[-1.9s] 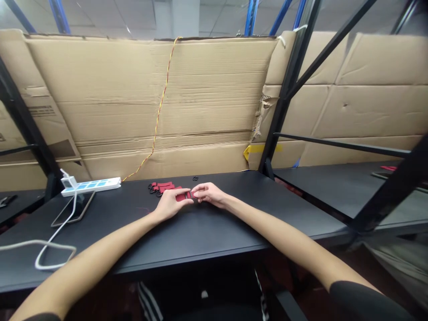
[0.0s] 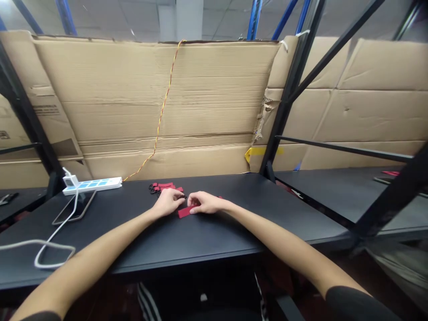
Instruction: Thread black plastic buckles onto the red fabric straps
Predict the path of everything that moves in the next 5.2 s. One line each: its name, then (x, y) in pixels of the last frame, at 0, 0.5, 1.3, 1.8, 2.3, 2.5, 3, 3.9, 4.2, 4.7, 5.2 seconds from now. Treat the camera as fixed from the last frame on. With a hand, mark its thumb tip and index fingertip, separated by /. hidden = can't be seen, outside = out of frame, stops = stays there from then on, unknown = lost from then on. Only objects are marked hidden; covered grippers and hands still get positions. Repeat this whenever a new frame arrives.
red fabric strap: (189, 210) (187, 197) (186, 195) (193, 201) (190, 198) (192, 199) (194, 202) (192, 199) (188, 196) (189, 195) (184, 197)
black plastic buckle: hidden hidden hidden (201, 197) hidden hidden hidden hidden hidden hidden (190, 196)
left hand: (184, 199)/(185, 202) (184, 198)/(187, 192) (190, 197)/(185, 198) (185, 188)/(182, 191) (190, 197)/(188, 204) (189, 200)/(188, 206) (191, 201)/(188, 207) (192, 199)/(189, 202) (189, 195)/(186, 195) (191, 197)/(186, 194) (193, 203)/(192, 194)
right hand: (190, 213)/(188, 208) (189, 197)/(194, 203) (188, 199)/(192, 204) (202, 204)/(200, 197) (193, 204)/(188, 196) (191, 205)/(188, 198) (191, 207)/(191, 206) (188, 207)/(187, 199) (194, 195)/(189, 193) (193, 197)/(189, 195) (193, 198)/(193, 189)

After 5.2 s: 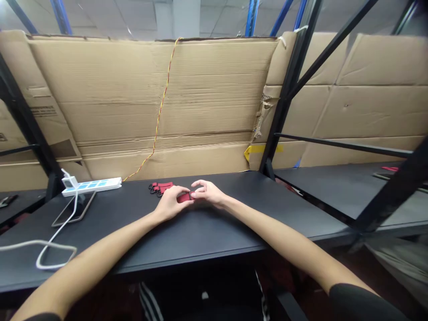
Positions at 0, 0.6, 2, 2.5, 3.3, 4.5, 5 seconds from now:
red fabric strap: (184, 197) (187, 197) (168, 190) stops
black plastic buckle: hidden (197, 195) (154, 195) stops
left hand: (192, 202)/(192, 194) (182, 201)/(183, 202) unknown
right hand: (192, 197)/(192, 188) (200, 192)/(199, 187) unknown

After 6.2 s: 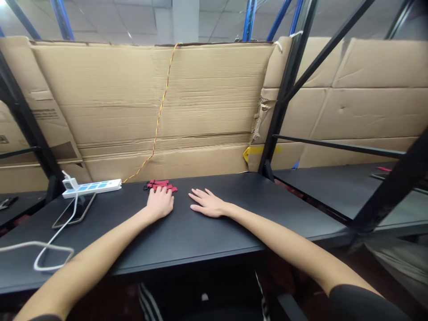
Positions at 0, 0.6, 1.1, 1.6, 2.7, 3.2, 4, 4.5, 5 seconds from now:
red fabric strap: (170, 190) (189, 202) (184, 204) (190, 202) (192, 204) (216, 186) (220, 181) stops
red fabric strap: (165, 185) (165, 185) (165, 185) (165, 185) (165, 185) (165, 185) (161, 186) (175, 195) (176, 200)
left hand: (174, 198)/(172, 195) (184, 205)/(189, 200) (189, 206)/(191, 205) (176, 204)/(187, 201) (189, 207)/(189, 205) (187, 200)/(186, 198) (186, 191)/(184, 187) (168, 200)/(172, 198) (184, 204)/(187, 196)

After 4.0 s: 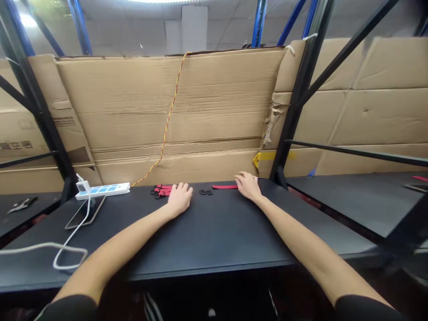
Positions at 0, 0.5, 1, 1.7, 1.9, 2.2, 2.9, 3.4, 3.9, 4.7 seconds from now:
red fabric strap: (168, 192) (182, 202) (183, 208) (191, 206) (193, 208) (194, 210) (232, 192) (235, 193) stops
red fabric strap: (165, 189) (165, 189) (165, 189) (165, 189) (165, 189) (165, 189) (165, 189) (165, 189) (168, 193) (185, 207)
black plastic buckle: (157, 196) hidden hidden hidden hidden hidden (201, 200) (204, 200) stops
black plastic buckle: hidden hidden hidden hidden hidden (192, 208) (204, 200) (212, 199) stops
left hand: (193, 196)/(192, 192) (175, 206)/(179, 203) (191, 211)/(195, 202) (190, 208)/(193, 198) (193, 213)/(196, 205) (193, 214)/(193, 211) (207, 206)/(206, 200) (195, 196)/(195, 192) (162, 197)/(166, 195) (189, 203)/(194, 205)
right hand: (237, 180)/(234, 179) (193, 205)/(190, 201) (190, 212)/(187, 208) (192, 211)/(189, 205) (194, 214)/(192, 210) (197, 210)/(195, 210) (244, 191)/(246, 193) (247, 191)/(249, 191) (244, 182)/(246, 180) (193, 212)/(192, 210)

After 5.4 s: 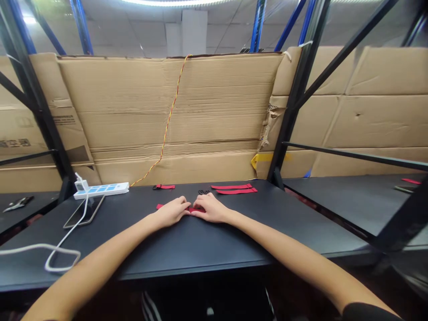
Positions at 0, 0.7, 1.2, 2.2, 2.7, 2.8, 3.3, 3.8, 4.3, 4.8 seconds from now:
red fabric strap: (190, 210) (198, 201) (237, 199) (234, 195) (240, 195) stops
red fabric strap: (166, 186) (166, 186) (166, 186) (169, 191) (181, 208) (182, 209) (183, 208) (185, 209) (197, 209) (240, 199)
black plastic buckle: hidden (181, 204) (199, 209) (208, 206) stops
black plastic buckle: hidden hidden (202, 208) (215, 205) stops
black plastic buckle: (154, 188) (154, 188) (154, 188) (166, 199) (172, 206) (173, 206) hidden hidden hidden (184, 210)
black plastic buckle: (160, 186) (160, 186) (160, 186) hidden hidden (182, 210) (185, 209) hidden hidden (188, 209)
left hand: (190, 212)/(193, 210) (182, 208)/(184, 207) (206, 214)/(205, 211) (162, 193)/(165, 191) (178, 214)/(182, 208) (177, 216)/(183, 210) (182, 212)/(187, 207) (188, 215)/(192, 205) (186, 215)/(188, 213) (193, 217)/(191, 210)
right hand: (192, 213)/(196, 212) (215, 196)/(216, 198) (244, 194)/(250, 195) (241, 183)/(242, 184) (186, 215)/(183, 211) (187, 216)/(183, 211) (189, 214)/(187, 212) (190, 212)/(188, 215) (208, 209)/(209, 212) (253, 196)/(255, 196)

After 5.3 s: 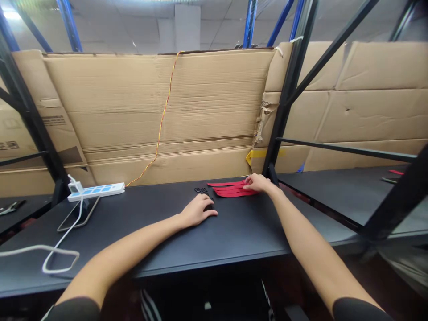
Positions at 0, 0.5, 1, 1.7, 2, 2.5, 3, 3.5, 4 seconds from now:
red fabric strap: (235, 194) (241, 193) (239, 191) (232, 192) (230, 195) (198, 207) (190, 204) (185, 208) (184, 205)
black plastic buckle: hidden hidden hidden hidden (201, 197) (201, 197) (201, 197) (199, 203) (194, 203)
black plastic buckle: (209, 207) hidden hidden hidden (209, 196) hidden hidden hidden hidden
left hand: (218, 213)/(216, 206) (225, 198)/(211, 189) (222, 191)/(209, 186) (212, 190)/(207, 181) (194, 209)/(192, 196) (196, 219)/(199, 215) (191, 214)/(188, 212) (185, 211)/(189, 210) (187, 204)/(188, 206)
right hand: (244, 186)/(245, 184) (218, 190)/(219, 183) (218, 187)/(219, 181) (226, 184)/(228, 183) (223, 188)/(229, 195) (201, 197)/(199, 199) (208, 196)/(205, 194) (206, 207)/(198, 204) (195, 211)/(192, 207)

